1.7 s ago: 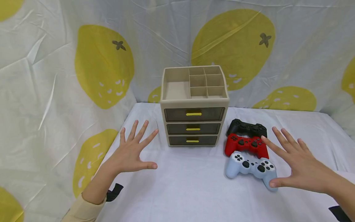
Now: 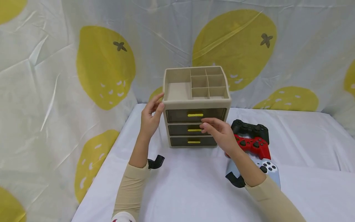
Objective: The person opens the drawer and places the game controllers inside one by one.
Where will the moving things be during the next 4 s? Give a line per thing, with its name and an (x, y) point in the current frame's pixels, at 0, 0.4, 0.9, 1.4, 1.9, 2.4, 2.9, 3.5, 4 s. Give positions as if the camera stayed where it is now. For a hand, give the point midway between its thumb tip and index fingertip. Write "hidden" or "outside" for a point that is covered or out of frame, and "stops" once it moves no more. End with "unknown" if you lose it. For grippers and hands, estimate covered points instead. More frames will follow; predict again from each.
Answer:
translucent drawer with yellow handle: (195, 115) (195, 115) (195, 115) (195, 116) (196, 120) (197, 124) (197, 129) (198, 134) (198, 136)
right hand: (207, 123) (203, 119) (203, 115) (203, 117) (205, 122) (206, 128) (207, 135) (208, 141) (209, 147)

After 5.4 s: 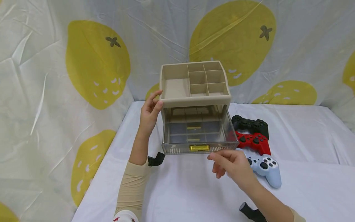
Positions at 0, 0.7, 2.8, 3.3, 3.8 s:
right hand: (214, 157) (260, 141) (270, 125) unknown

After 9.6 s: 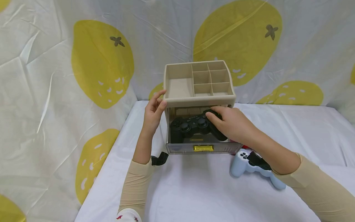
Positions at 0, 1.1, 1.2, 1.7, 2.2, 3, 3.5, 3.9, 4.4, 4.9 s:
translucent drawer with yellow handle: (202, 139) (202, 139) (202, 139) (202, 139) (203, 139) (201, 134) (201, 128) (200, 125) (200, 122) (199, 118)
right hand: (210, 113) (222, 121) (225, 121) (224, 150) (213, 153) (211, 143) (211, 135) (210, 131) (208, 125) (207, 120)

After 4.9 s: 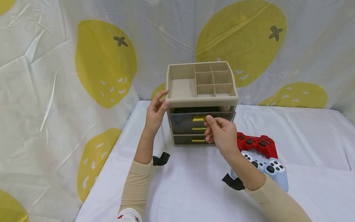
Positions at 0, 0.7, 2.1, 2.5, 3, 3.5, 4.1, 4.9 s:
translucent drawer with yellow handle: (199, 129) (199, 129) (199, 129) (199, 129) (198, 128) (198, 130) (199, 136) (201, 143)
right hand: (210, 121) (209, 117) (208, 117) (210, 126) (208, 129) (207, 131) (209, 139) (211, 151)

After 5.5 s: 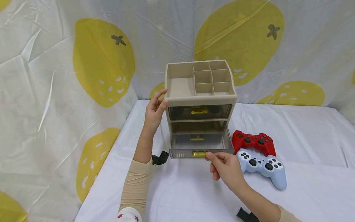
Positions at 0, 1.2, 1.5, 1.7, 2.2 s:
right hand: (210, 158) (212, 164) (222, 169) (233, 171) (267, 152)

